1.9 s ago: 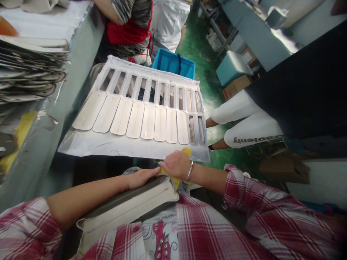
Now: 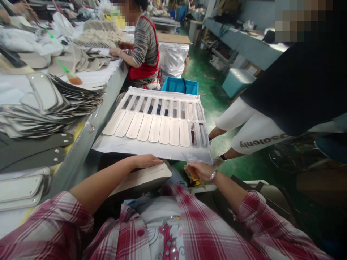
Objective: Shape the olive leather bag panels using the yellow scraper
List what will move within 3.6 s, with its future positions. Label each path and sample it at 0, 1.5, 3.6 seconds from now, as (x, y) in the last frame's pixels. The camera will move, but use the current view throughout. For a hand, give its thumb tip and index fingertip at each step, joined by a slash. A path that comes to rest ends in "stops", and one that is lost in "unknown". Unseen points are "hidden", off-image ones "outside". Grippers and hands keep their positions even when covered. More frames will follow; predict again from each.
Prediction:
yellow forked scraper: hidden (171, 177) (169, 148)
olive leather bag with white base: (140, 181) (130, 175) (124, 181)
left hand: (164, 162)/(162, 166) (160, 187)/(166, 155) (163, 181)/(162, 161)

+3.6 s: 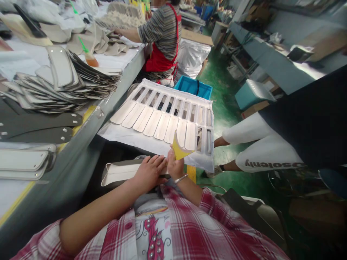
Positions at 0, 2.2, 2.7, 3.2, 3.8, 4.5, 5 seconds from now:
yellow forked scraper: (178, 151) (106, 151) (112, 149) (118, 154) (134, 164) (135, 211) (113, 215)
olive leather bag with white base: (127, 174) hidden hidden (142, 173) (137, 174) (136, 181) (135, 180)
right hand: (171, 150)/(170, 149) (93, 170)/(102, 165) (93, 166)/(106, 164) (97, 164)/(110, 164) (117, 160)/(128, 162) (127, 200)/(131, 197) (110, 202)/(110, 204)

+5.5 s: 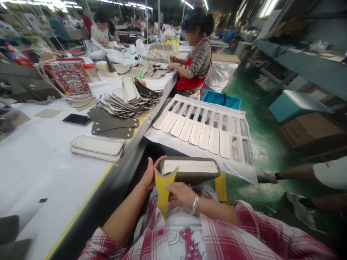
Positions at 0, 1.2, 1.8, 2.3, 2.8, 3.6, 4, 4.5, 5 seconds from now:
yellow forked scraper: (164, 188) (168, 184) (168, 188) (174, 185) (240, 160) (215, 139) (200, 159) (178, 146) (170, 142)
olive leather bag with white base: (190, 169) (200, 152) (206, 154) (217, 151) (218, 166) (216, 151) (200, 165) (200, 165) (186, 165)
left hand: (151, 157)/(166, 156) (165, 153)/(168, 159) (177, 161)/(175, 156) (180, 157)/(174, 160) (163, 164)/(161, 158) (168, 162)/(167, 156) (142, 165)/(151, 160) (149, 177)/(150, 168) (159, 169)/(159, 161)
right hand: (165, 184)/(162, 189) (168, 178)/(164, 184) (170, 181)/(170, 186) (175, 179)/(172, 181) (247, 156)/(242, 153) (210, 144)/(208, 140) (195, 158)/(191, 165) (166, 155)/(170, 162) unknown

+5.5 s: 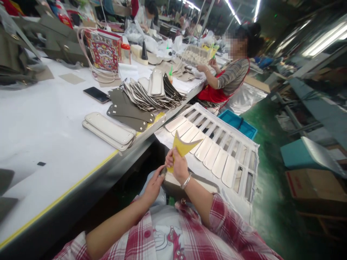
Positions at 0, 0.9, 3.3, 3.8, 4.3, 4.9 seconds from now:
yellow forked scraper: (182, 148) (171, 145) hidden hidden (70, 158) (70, 158)
olive leather bag with white base: (194, 188) (192, 187) (185, 200) stops
olive oval panel with metal studs: hidden hidden (204, 190) (199, 186) (197, 183) (198, 183)
right hand: (174, 147)/(172, 156) (163, 148)/(164, 155) (239, 209)/(235, 215) (226, 195)/(228, 203) (227, 193)/(229, 204) (220, 190)/(225, 202)

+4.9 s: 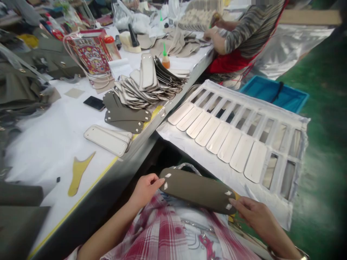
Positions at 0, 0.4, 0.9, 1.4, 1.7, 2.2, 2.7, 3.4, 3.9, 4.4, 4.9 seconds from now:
olive oval panel with metal studs: (198, 191) (194, 190) (200, 193) (198, 194) (200, 192) (202, 193) (205, 196) (197, 191) stops
left hand: (164, 179)/(159, 188) (162, 179)/(157, 187) (188, 188)/(191, 175) (232, 218)/(237, 193) (233, 216)/(239, 194) (235, 215)/(239, 193) (223, 207)/(223, 189) (166, 178)/(159, 183) (164, 175)/(158, 181) (164, 175)/(159, 181) (165, 177)/(159, 179)
right hand: (230, 199)/(239, 213) (226, 199)/(237, 214) (233, 201)/(239, 212) (240, 205)/(243, 215) (240, 204)/(243, 214) (238, 202)/(246, 214) (236, 201)/(242, 207) (230, 197)/(234, 203) (228, 197)/(233, 202) (227, 196)/(232, 202) (229, 195)/(237, 191)

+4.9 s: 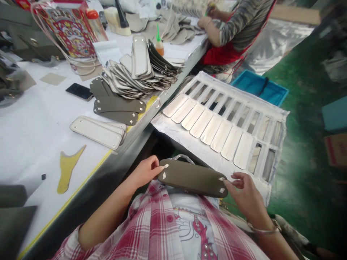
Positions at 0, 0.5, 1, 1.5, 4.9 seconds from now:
olive oval panel with metal studs: (193, 178) (190, 176) (188, 176) (184, 175) (193, 183)
right hand: (223, 179)/(230, 175) (161, 180)/(163, 159) (161, 181)/(162, 159) (180, 190)/(182, 162) (193, 179)/(199, 175)

